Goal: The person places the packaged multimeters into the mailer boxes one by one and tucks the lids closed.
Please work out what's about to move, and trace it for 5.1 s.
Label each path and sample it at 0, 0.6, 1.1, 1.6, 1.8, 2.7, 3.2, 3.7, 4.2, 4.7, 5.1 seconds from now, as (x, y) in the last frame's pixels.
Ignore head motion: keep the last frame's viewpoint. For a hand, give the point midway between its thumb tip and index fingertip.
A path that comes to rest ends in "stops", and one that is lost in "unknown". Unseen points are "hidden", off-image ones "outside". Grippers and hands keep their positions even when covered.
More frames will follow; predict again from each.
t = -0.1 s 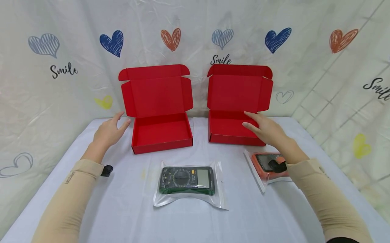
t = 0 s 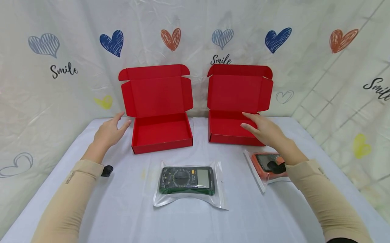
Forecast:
left hand: (132, 116) (132, 119) (136, 122) (139, 124) (138, 127) (139, 133) (142, 135) (142, 136) unknown
right hand: (248, 120) (233, 127) (217, 137) (199, 158) (194, 164) (187, 181) (187, 183) (186, 185) (185, 185) (185, 185) (185, 179)

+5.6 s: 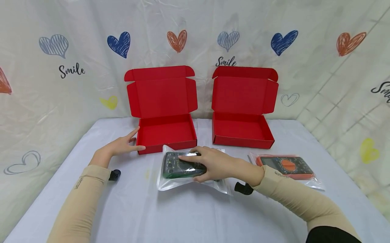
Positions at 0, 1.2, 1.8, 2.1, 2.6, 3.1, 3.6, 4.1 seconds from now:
green multimeter in plastic bag: (190, 167) (187, 147) (185, 139) (183, 136) (180, 133) (176, 131) (173, 128) (170, 126)
right hand: (192, 170) (191, 150) (187, 140) (186, 137) (182, 134) (178, 131) (174, 130) (170, 128)

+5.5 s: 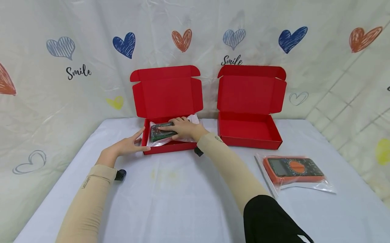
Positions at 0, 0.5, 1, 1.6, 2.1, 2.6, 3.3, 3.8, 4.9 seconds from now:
left hand: (152, 138) (152, 138) (152, 138) (152, 138) (152, 138) (151, 138) (149, 133) (144, 124) (136, 101)
right hand: (170, 135) (170, 137) (169, 139) (169, 140) (169, 140) (173, 140) (178, 136) (183, 126) (209, 103)

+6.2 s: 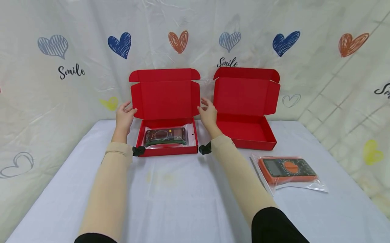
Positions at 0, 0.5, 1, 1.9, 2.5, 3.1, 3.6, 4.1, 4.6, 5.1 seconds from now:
right hand: (205, 102) (204, 102) (202, 104) (198, 102) (197, 104) (198, 105) (198, 109) (198, 112) (201, 105) (199, 104)

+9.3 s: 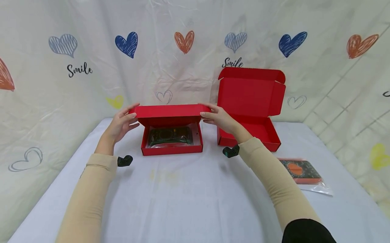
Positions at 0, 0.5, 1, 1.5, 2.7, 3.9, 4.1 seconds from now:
left hand: (143, 108) (144, 111) (144, 113) (146, 115) (149, 125) (152, 130) (153, 130)
right hand: (205, 108) (205, 112) (205, 115) (204, 119) (203, 127) (200, 136) (199, 135)

